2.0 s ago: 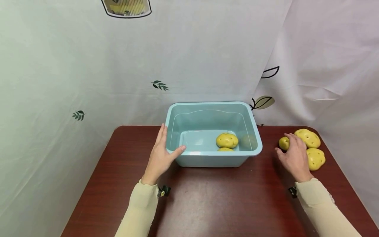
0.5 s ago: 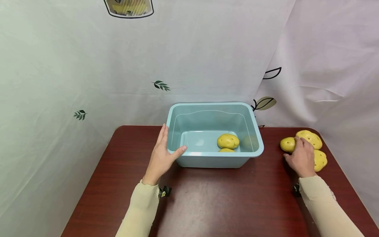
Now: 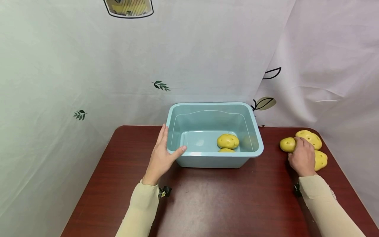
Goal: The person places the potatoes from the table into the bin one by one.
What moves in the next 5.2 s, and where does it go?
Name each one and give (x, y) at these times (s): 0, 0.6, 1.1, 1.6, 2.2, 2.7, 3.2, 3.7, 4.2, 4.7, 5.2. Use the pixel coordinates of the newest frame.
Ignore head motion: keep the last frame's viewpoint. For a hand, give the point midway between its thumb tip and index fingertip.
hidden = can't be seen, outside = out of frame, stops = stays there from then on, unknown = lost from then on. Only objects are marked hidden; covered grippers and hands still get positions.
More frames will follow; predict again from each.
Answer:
yellow potato: (289, 145) (288, 145) (287, 144) (289, 143) (287, 140) (283, 138) (281, 134) (278, 130) (276, 129) (272, 125) (266, 123)
right hand: (295, 147) (294, 147) (292, 146) (294, 145) (290, 141) (286, 138) (283, 135) (280, 131) (278, 129) (274, 126) (267, 124)

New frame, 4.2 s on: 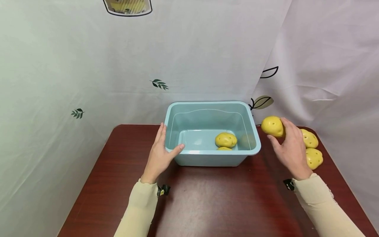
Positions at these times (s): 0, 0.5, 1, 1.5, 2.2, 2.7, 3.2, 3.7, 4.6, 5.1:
yellow potato: (273, 127) (269, 123) (263, 121) (256, 121) (246, 123) (241, 125) (238, 128) (234, 142) stops
right hand: (275, 127) (271, 124) (264, 122) (257, 122) (247, 124) (241, 126) (238, 130) (239, 131) (260, 128) (270, 132)

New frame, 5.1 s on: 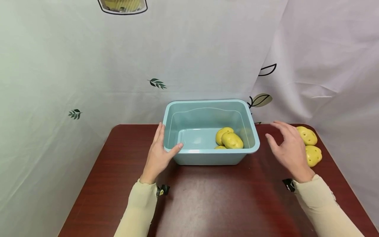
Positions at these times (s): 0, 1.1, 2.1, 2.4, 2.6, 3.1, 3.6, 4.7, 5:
right hand: (269, 130) (284, 141) (302, 146) (304, 147) (306, 148) (311, 152) stops

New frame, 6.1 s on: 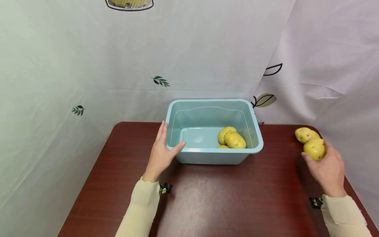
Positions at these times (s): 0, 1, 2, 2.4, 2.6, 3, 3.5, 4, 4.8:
yellow potato: (315, 149) (309, 139) (295, 131) (289, 127) (286, 125) (280, 122) (267, 118) (258, 116) (248, 114)
right hand: (316, 148) (310, 137) (296, 128) (289, 125) (284, 122) (277, 119) (265, 117) (256, 114) (245, 113)

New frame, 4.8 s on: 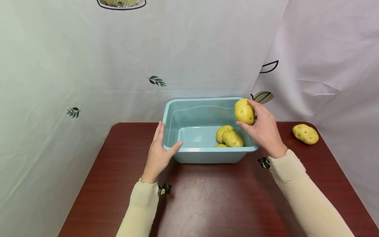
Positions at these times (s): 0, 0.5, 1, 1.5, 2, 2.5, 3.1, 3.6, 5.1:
yellow potato: (245, 113) (241, 112) (237, 116) (229, 125) stops
right hand: (242, 111) (238, 111) (236, 112) (245, 110) (256, 111) (267, 114) (283, 118) (293, 122) (307, 132)

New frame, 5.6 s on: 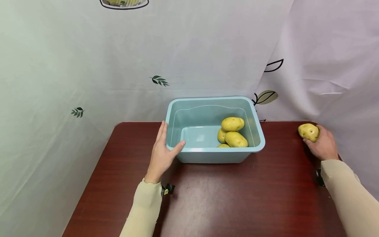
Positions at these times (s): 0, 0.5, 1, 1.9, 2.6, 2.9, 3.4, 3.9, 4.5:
yellow potato: (309, 132) (310, 132) (313, 132) (309, 131) (301, 127) (299, 126) (294, 123) (291, 121) (284, 120)
right hand: (314, 132) (315, 133) (317, 133) (313, 131) (303, 126) (302, 125) (298, 122) (294, 120) (286, 120)

